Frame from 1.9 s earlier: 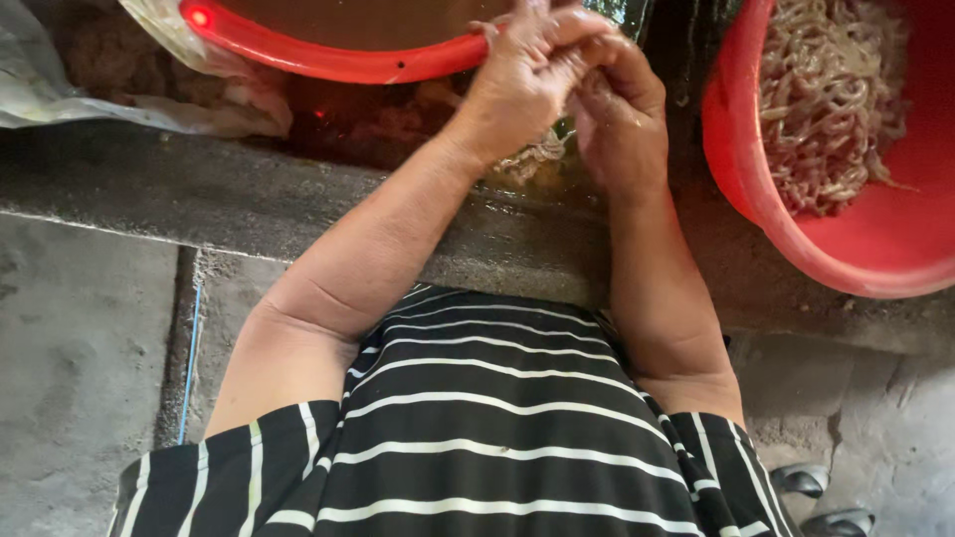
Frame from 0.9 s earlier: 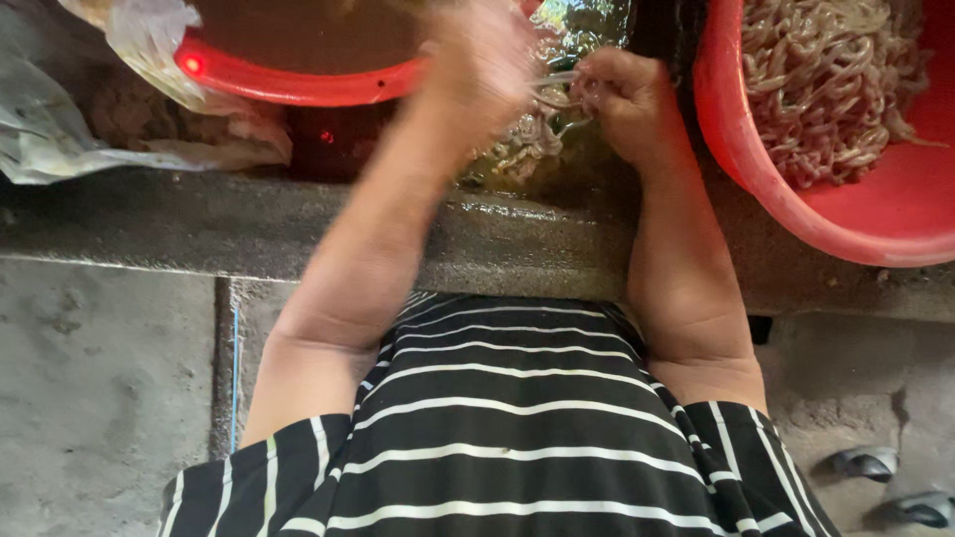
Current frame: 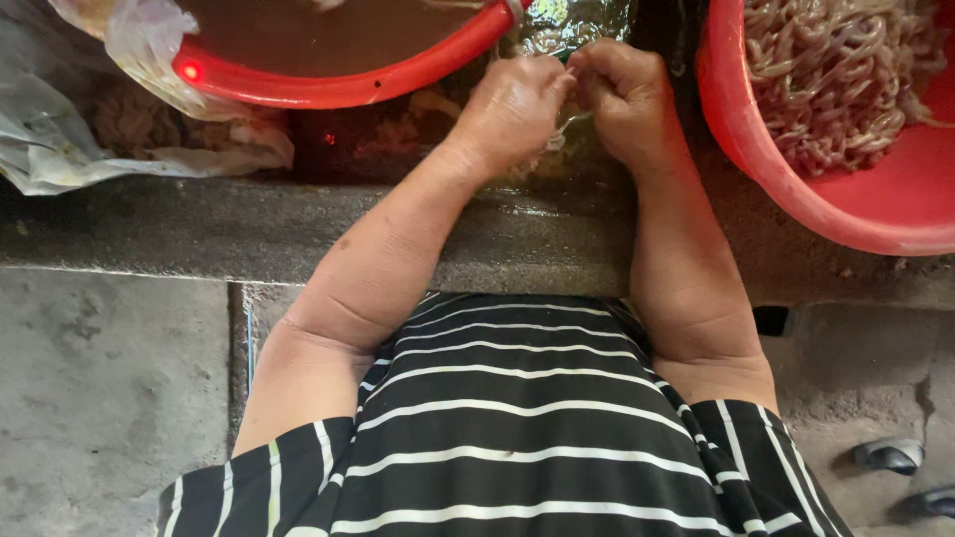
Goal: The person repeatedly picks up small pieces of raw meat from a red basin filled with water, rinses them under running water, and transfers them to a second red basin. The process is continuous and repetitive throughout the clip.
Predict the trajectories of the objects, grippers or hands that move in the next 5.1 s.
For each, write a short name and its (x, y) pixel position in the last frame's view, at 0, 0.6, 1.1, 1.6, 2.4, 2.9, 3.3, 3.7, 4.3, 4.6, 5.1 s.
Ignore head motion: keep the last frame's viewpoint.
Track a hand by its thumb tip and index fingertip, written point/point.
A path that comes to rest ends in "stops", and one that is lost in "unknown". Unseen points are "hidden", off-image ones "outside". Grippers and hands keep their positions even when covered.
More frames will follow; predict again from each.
pale pink intestine strand: (567, 75) (572, 75) (531, 14) (568, 80) (583, 69) hidden hidden hidden hidden hidden hidden
pale pink intestine strand: hidden outside outside outside outside outside outside (508, 81) (456, 62) (440, 14) (460, 28)
left hand: (573, 70)/(572, 78) (566, 47)/(583, 22) outside (569, 64)/(578, 81) (581, 65)/(591, 70) unknown
right hand: (585, 79)/(576, 70) (584, 83)/(575, 86) (600, 79)/(586, 81) (591, 82)/(586, 76) (574, 86)/(566, 70) (595, 70)/(597, 10) (622, 43)/(615, 30) (618, 60)/(607, 56) (544, 101)/(529, 85) (570, 94)/(560, 97) (573, 85)/(557, 76)

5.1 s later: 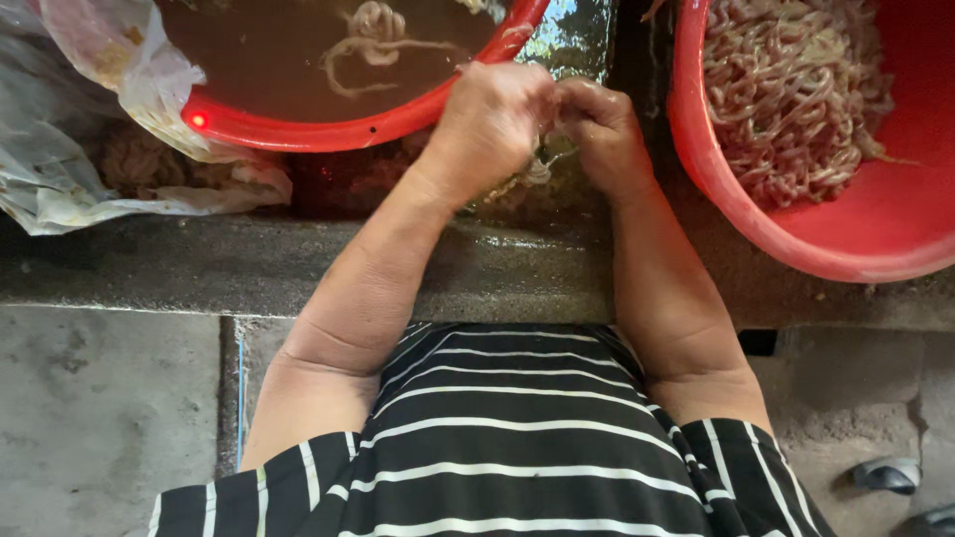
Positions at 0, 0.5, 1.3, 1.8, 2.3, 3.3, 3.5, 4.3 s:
pale pink intestine strand: (455, 63) (477, 39) (524, 109) (413, 76) (553, 85) hidden hidden hidden
left hand: (544, 99)/(552, 110) outside (484, 2)/(497, 26) outside (555, 75)/(560, 98) outside unknown
right hand: (562, 116)/(548, 109) (556, 115)/(545, 118) (554, 132)/(549, 132) (568, 118)/(563, 124) (574, 111)/(566, 107) (555, 122)/(555, 108) (571, 132)/(553, 105) (560, 138)/(548, 121)

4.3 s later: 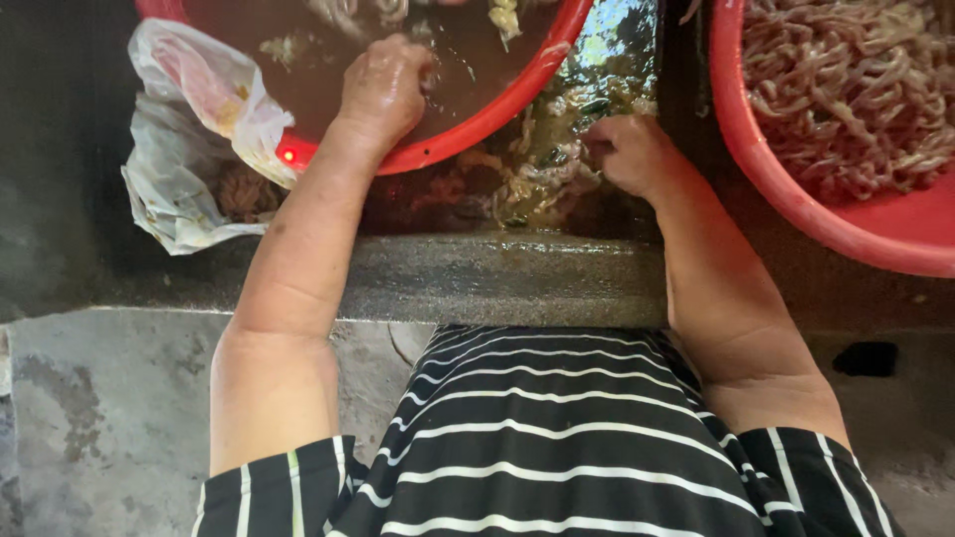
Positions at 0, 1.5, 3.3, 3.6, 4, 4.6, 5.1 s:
long pale pink intestine strand: (424, 72) (619, 122) (529, 114) (554, 126) (575, 125) (544, 108) (586, 131)
left hand: (414, 77)/(423, 73) (536, 144)/(539, 128) (486, 3)/(495, 35) (549, 25)/(561, 57) (583, 129)/(576, 98) (519, 85)/(524, 98) (598, 134)/(589, 86)
right hand: (599, 152)/(585, 137) (667, 82)/(671, 96) (575, 141)/(570, 118) (578, 153)/(570, 122) (589, 141)/(578, 120) (587, 148)/(580, 147) (602, 135)/(584, 119)

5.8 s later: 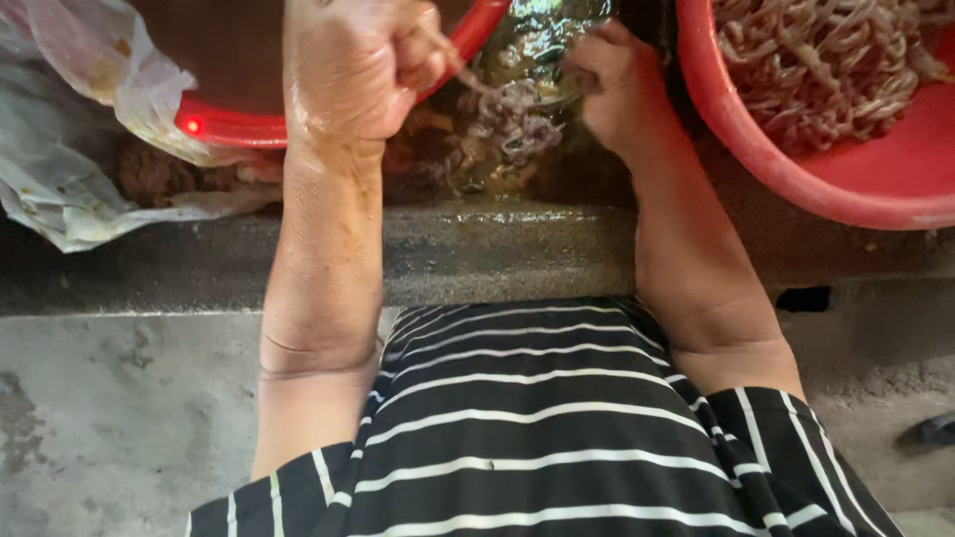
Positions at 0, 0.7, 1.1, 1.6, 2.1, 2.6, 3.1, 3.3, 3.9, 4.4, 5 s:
long pale pink intestine strand: (475, 81) (504, 98) (360, 5) (382, 56) (370, 42) (456, 41) (436, 47) (476, 73) (447, 50) (418, 48) (466, 64)
left hand: outside/(388, 20) (495, 83)/(497, 95) outside (475, 96)/(483, 95) outside (405, 39)/(423, 46) (539, 133)/(540, 78) (457, 76)/(472, 83) (517, 95)/(521, 95) (399, 10)/(403, 22) (474, 23)/outside
right hand: (582, 72)/(563, 54) (526, 104)/(512, 90) (520, 103)/(510, 112) (522, 99)/(516, 95) (533, 91)/(530, 89) (590, 30)/(582, 40) (597, 19)/(591, 36) (605, 20)/(599, 25) (618, 15)/(609, 25) (559, 52)/(572, 13) (517, 81)/(508, 75)

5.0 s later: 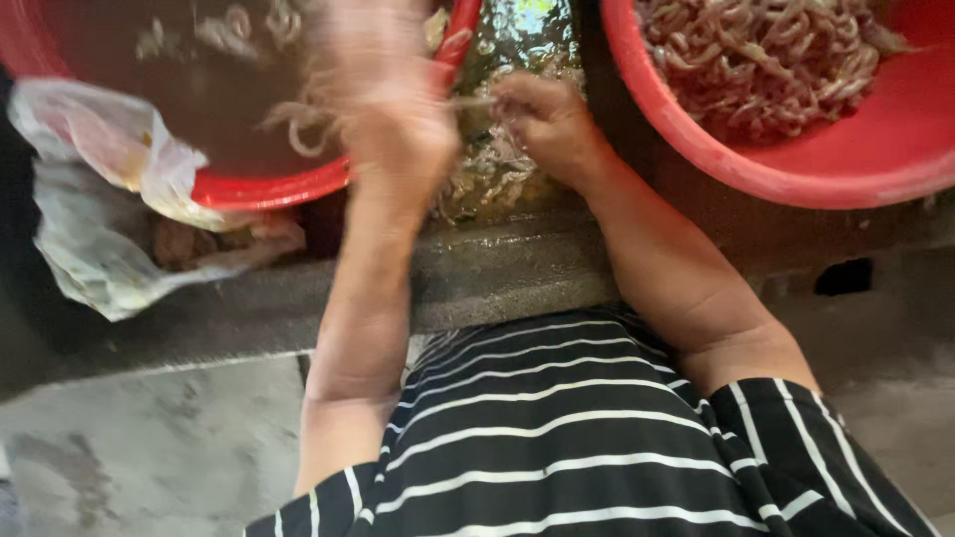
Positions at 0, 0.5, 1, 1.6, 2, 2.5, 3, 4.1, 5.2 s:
long pale pink intestine strand: (448, 104) (386, 116) (398, 118) (426, 115) (422, 74) (450, 110) (415, 120) (441, 101) (499, 119)
left hand: (447, 70)/(438, 25) (473, 104)/(470, 105) (495, 125)/(496, 129) (472, 106)/(484, 106) (314, 79)/(322, 81) (413, 81)/(435, 96) (280, 88)/(299, 128) (494, 117)/(499, 110) (465, 99)/(468, 112)
right hand: (499, 113)/(490, 109) (510, 113)/(503, 106) (522, 112)/(508, 103) (549, 87)/(531, 86) (549, 97)/(545, 95) (496, 155)/(475, 144) (498, 157)/(486, 147) (501, 134)/(495, 116) (542, 117)/(531, 117)

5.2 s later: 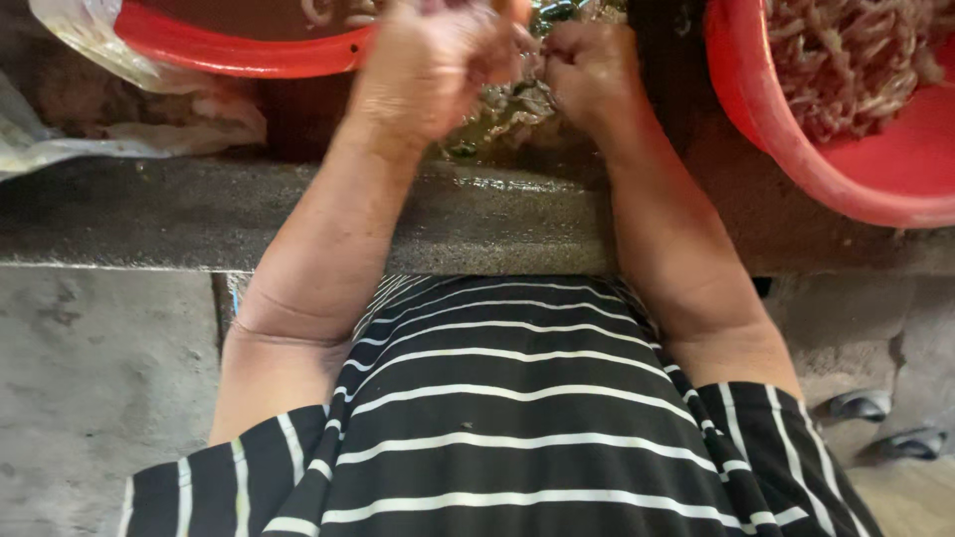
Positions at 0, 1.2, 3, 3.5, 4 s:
long pale pink intestine strand: (522, 39) (497, 25) (440, 26) (445, 35) (424, 36)
left hand: outside/(507, 11) (488, 2)/outside (536, 29)/(546, 27) outside outside
right hand: (559, 53)/(547, 50) (513, 68)/(500, 59) (530, 60)/(516, 29) (553, 83)/(529, 83) (560, 59)/(548, 63)

